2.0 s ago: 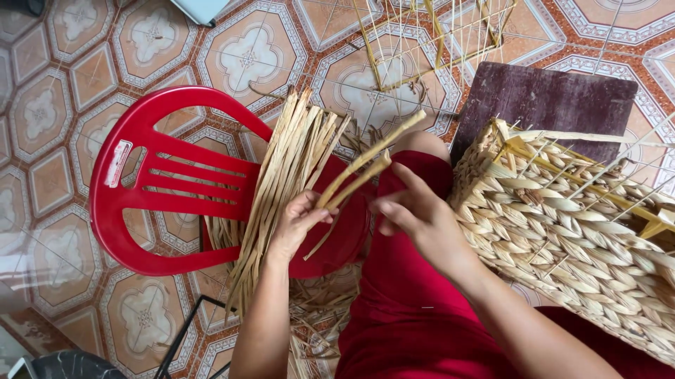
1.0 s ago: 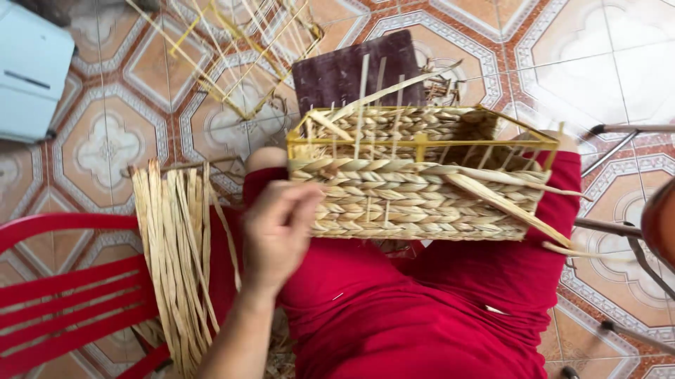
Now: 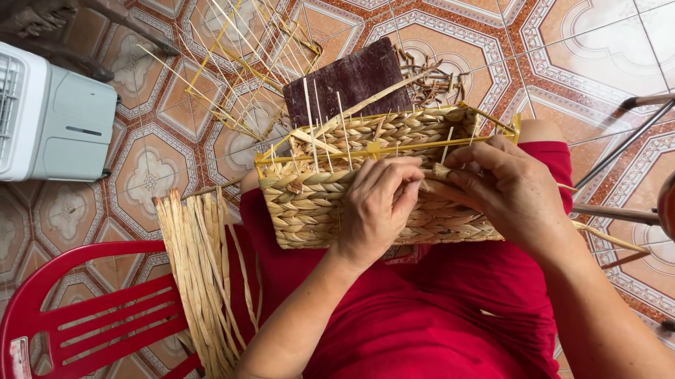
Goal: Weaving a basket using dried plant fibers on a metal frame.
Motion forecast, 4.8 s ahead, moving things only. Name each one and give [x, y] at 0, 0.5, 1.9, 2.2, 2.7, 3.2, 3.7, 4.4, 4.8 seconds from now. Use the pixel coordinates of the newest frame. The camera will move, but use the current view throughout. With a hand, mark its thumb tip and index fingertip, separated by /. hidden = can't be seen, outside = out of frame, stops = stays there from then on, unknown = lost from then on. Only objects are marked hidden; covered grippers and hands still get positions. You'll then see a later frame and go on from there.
long dried fiber strand: [580, 226] [560, 212] [551, 147] [548, 166] [504, 141] [489, 185] [498, 132] [518, 184] [518, 184]
left hand: [419, 179]/[415, 175] [425, 186]/[419, 183] [426, 184]/[427, 179] [424, 181]/[423, 177] [436, 183]/[444, 179] [447, 184]/[459, 169] [441, 181]/[450, 176] [422, 186]/[425, 176] [439, 171]/[430, 151]
right hand: [452, 177]/[454, 164] [430, 183]/[442, 169] [451, 191]/[450, 177] [452, 192]/[446, 185] [505, 193]/[511, 155] [499, 192]/[514, 185] [504, 142]/[520, 131] [496, 222]/[511, 193] [494, 221]/[502, 208]

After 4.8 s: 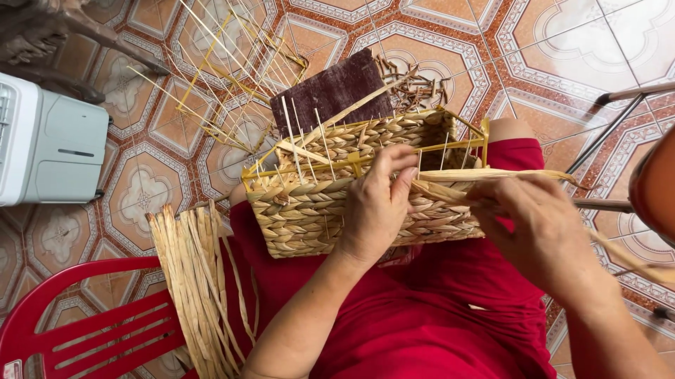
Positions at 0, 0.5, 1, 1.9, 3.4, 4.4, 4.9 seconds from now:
long dried fiber strand: [496, 175] [497, 182] [456, 195] [470, 205] [484, 208] [503, 179] [510, 129]
left hand: [417, 169]/[407, 150] [428, 167]/[420, 168] [420, 164]/[423, 163] [425, 169]/[421, 153] [460, 176]/[465, 162] [480, 184]/[474, 169] [472, 193]/[460, 187]
right hand: [474, 213]/[480, 199] [477, 184]/[463, 163] [471, 186]/[455, 178] [490, 187]/[490, 189] [505, 161]/[500, 158] [511, 179]/[515, 170] [484, 170]/[497, 150]

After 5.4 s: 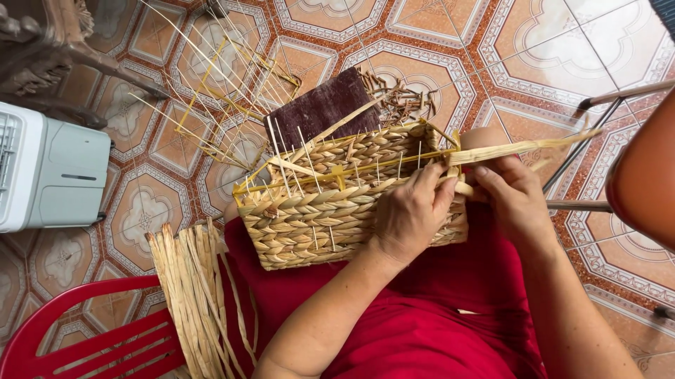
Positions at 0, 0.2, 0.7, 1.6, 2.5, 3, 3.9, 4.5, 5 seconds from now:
woven basket on yellow metal frame: [350, 197] [352, 198] [348, 199] [348, 198] [348, 198] [354, 194] [381, 201] [314, 287] [315, 296]
long dried fiber strand: [512, 148] [523, 132] [517, 143] [491, 139] [538, 131] [491, 158] [402, 215] [364, 357] [360, 366]
left hand: [455, 180]/[444, 171] [455, 171]/[444, 174] [383, 165]/[393, 159] [247, 214]/[243, 197] [371, 214]/[379, 199] [455, 159]/[459, 151] [267, 210]/[268, 208] [261, 300]/[240, 293] [255, 304]/[254, 296]
right hand: [478, 171]/[469, 160] [470, 162]/[460, 153] [483, 157]/[474, 153] [527, 129]/[506, 134] [570, 139]/[543, 146] [500, 154]/[500, 146] [479, 187]/[474, 158] [426, 264]/[430, 222] [297, 301]/[276, 273]

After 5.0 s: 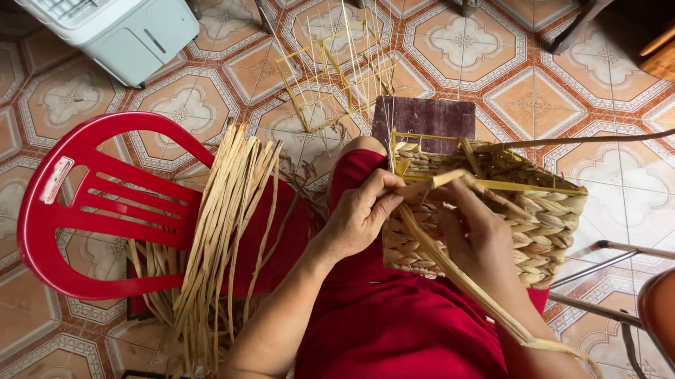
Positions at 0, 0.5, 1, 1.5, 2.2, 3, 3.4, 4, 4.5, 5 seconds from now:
woven basket on yellow metal frame: [480, 211] [478, 212] [481, 212] [477, 215] [477, 211] [466, 208] [468, 199] [459, 189] [448, 177] [465, 182]
long dried fiber strand: [469, 286] [466, 296] [478, 294] [516, 193] [498, 180] [494, 237] [463, 233] [501, 227] [488, 253] [487, 263]
left hand: [401, 196]/[401, 191] [416, 194]/[415, 193] [417, 185]/[424, 186] [432, 206]/[427, 199] [428, 210]/[429, 193] [426, 214]/[422, 203] [424, 217]/[421, 201] [421, 219]/[425, 202] [424, 218]/[423, 206] [428, 222]/[426, 205]
right hand: [441, 212]/[439, 183] [442, 219]/[439, 200] [456, 238]/[454, 216] [507, 224]/[502, 217] [457, 211]/[452, 196] [550, 201]/[513, 169] [434, 223]/[424, 183] [449, 178]/[431, 180] [449, 161]/[427, 152] [456, 221]/[447, 185]

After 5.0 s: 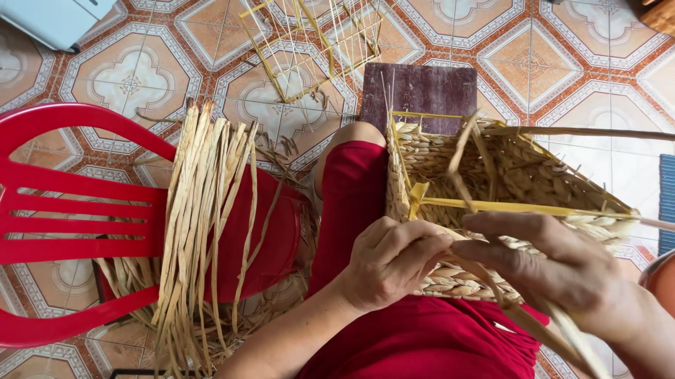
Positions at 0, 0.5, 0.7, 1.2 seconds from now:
woven basket on yellow metal frame: [498, 211] [498, 219] [500, 221] [507, 220]
long dried fiber strand: [533, 321] [519, 270] [512, 272] [465, 207]
left hand: [447, 249]/[448, 235] [448, 250]/[448, 239] [445, 248]/[449, 239] [445, 259]/[443, 253]
right hand: [492, 266]/[488, 228] [488, 212]/[473, 194] [457, 201]/[436, 192] [452, 92]/[467, 92]

